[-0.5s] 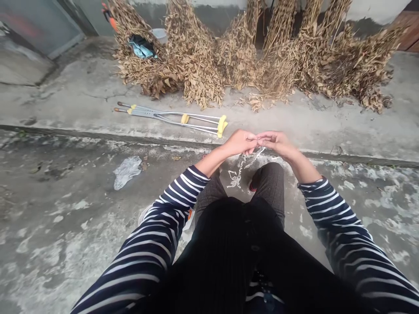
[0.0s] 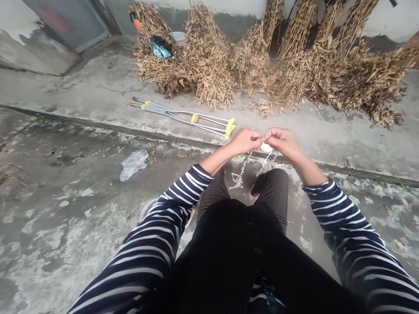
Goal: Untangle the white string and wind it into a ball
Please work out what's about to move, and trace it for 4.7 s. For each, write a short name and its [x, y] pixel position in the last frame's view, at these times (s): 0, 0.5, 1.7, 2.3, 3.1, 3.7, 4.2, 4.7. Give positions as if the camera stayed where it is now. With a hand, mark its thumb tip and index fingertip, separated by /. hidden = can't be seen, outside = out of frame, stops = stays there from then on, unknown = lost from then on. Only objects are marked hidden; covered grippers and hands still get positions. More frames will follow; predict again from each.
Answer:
white string: [261, 144] [269, 133] [280, 130] [277, 137] [275, 138] stops
left hand: [259, 144]/[259, 149] [264, 136]/[264, 139] [281, 129]/[282, 134] [271, 140]/[275, 145] [270, 140]/[271, 146] [261, 137]/[265, 141] [267, 148]/[273, 139] [268, 140]/[270, 146]
right hand: [264, 141]/[268, 142] [282, 132]/[289, 135] [277, 123]/[288, 126] [279, 125]/[289, 129] [276, 136]/[280, 137] [282, 139]/[286, 141] [286, 134]/[290, 136] [271, 137]/[286, 135]

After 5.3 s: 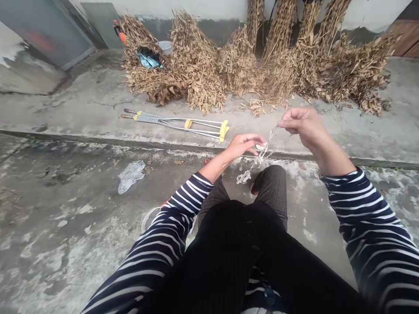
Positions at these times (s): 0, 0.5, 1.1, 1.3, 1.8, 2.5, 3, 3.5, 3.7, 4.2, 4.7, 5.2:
white string: [266, 146] [264, 135] [266, 120] [271, 109] [276, 116] [264, 129] [265, 134] [296, 21] outside [274, 75] [278, 78] [287, 68]
left hand: [259, 142]/[262, 142] [265, 134]/[266, 136] [260, 130]/[262, 132] [262, 121]/[263, 124] [278, 120]/[282, 124] [273, 120]/[265, 133] [269, 128]/[264, 136] [278, 11]/[302, 34] outside/[312, 0] [266, 100]/[264, 104] [263, 110]/[261, 114] [269, 113]/[276, 101]
right hand: [271, 124]/[284, 125] [256, 132]/[270, 130] [266, 114]/[281, 114] [277, 94]/[295, 94] [274, 113]/[286, 110] [268, 125]/[264, 127] [260, 125]/[271, 126] outside/[320, 10] outside [270, 41]/[297, 49] [281, 32]/[309, 40] outside

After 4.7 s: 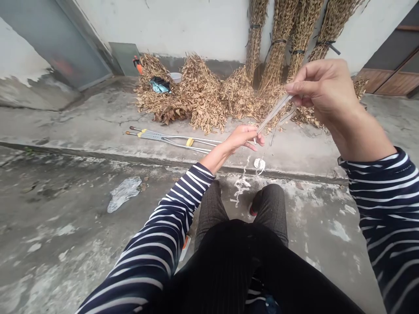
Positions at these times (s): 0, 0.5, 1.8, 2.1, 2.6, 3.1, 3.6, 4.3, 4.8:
white string: [274, 112] [281, 106] [273, 107] [275, 104] [281, 100] [285, 97] [289, 107] [269, 150] [263, 152]
left hand: [262, 134]/[260, 137] [267, 137]/[272, 127] [266, 121]/[262, 129] [263, 126]/[260, 133] [257, 130]/[255, 137] [252, 131]/[253, 137] [252, 133]/[252, 140] [277, 146]/[272, 156] [270, 149]/[267, 159]
right hand: [275, 85]/[295, 92] [294, 63]/[310, 63] [279, 87]/[294, 87] [286, 79]/[300, 77] [291, 61]/[314, 63] unknown

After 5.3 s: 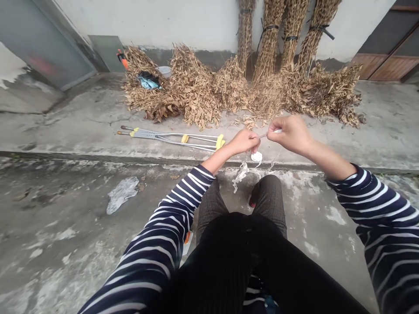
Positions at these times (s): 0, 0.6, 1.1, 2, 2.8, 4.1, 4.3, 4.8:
white string: [263, 137] [265, 140] [268, 128] [262, 132] [263, 142] [257, 156] [262, 147] [268, 124]
left hand: [256, 142]/[256, 149] [276, 131]/[272, 139] [272, 132]/[269, 138] [262, 136]/[264, 138] [271, 137]/[265, 145] [257, 158]/[256, 163] [251, 169]/[248, 172] [235, 162]/[238, 160]
right hand: [269, 134]/[269, 138] [269, 125]/[273, 130] [266, 128]/[270, 129] [268, 118]/[276, 120] [273, 143]/[275, 142] [273, 128]/[277, 132] [293, 117]/[294, 118] unknown

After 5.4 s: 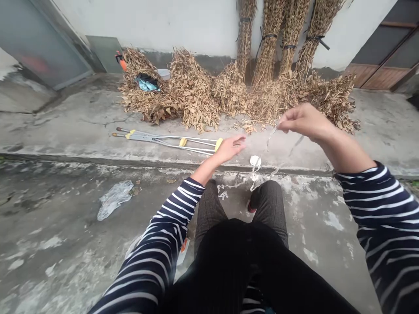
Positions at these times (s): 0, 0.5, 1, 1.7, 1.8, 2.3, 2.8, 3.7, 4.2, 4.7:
white string: [270, 137] [266, 139] [264, 148] [262, 149] [260, 150] [262, 147] [260, 150] [262, 150] [260, 152] [256, 157]
left hand: [244, 148]/[246, 139] [271, 140]/[268, 142] [267, 142]/[267, 141] [260, 157]/[259, 159] [261, 157]/[257, 161] [268, 148]/[263, 147] [264, 157]/[263, 157] [269, 151]/[264, 154] [262, 148]/[259, 153] [258, 158]/[257, 160]
right hand: [273, 128]/[284, 129] [264, 138]/[272, 137] [261, 136]/[272, 138] [264, 139]/[272, 138] [263, 141]/[270, 140] [257, 142]/[267, 145] [261, 133]/[270, 138] [262, 145]/[268, 151] [262, 144]/[268, 150] [260, 139]/[268, 144]

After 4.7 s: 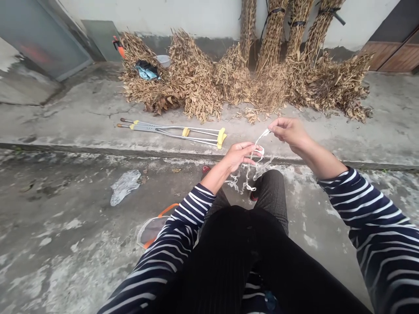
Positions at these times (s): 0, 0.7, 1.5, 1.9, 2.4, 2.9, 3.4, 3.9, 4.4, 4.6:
white string: [258, 144] [263, 136] [262, 144] [262, 138] [262, 144] [261, 143] [260, 142] [259, 140] [255, 132] [250, 132]
left hand: [259, 145]/[259, 148] [263, 134]/[261, 137] [267, 139]/[267, 142] [268, 131]/[267, 131] [270, 133]/[268, 132] [265, 132]/[264, 132] [264, 131]/[262, 131] [263, 128]/[263, 128] [261, 110]/[262, 110] [256, 100]/[256, 101]
right hand: [262, 126]/[271, 131] [257, 130]/[270, 137] [258, 130]/[267, 134] [265, 135]/[268, 135] [263, 139]/[266, 142] [259, 143]/[266, 143] [256, 142]/[261, 146] [255, 143]/[261, 151] [248, 143]/[255, 151] [245, 151]/[252, 158]

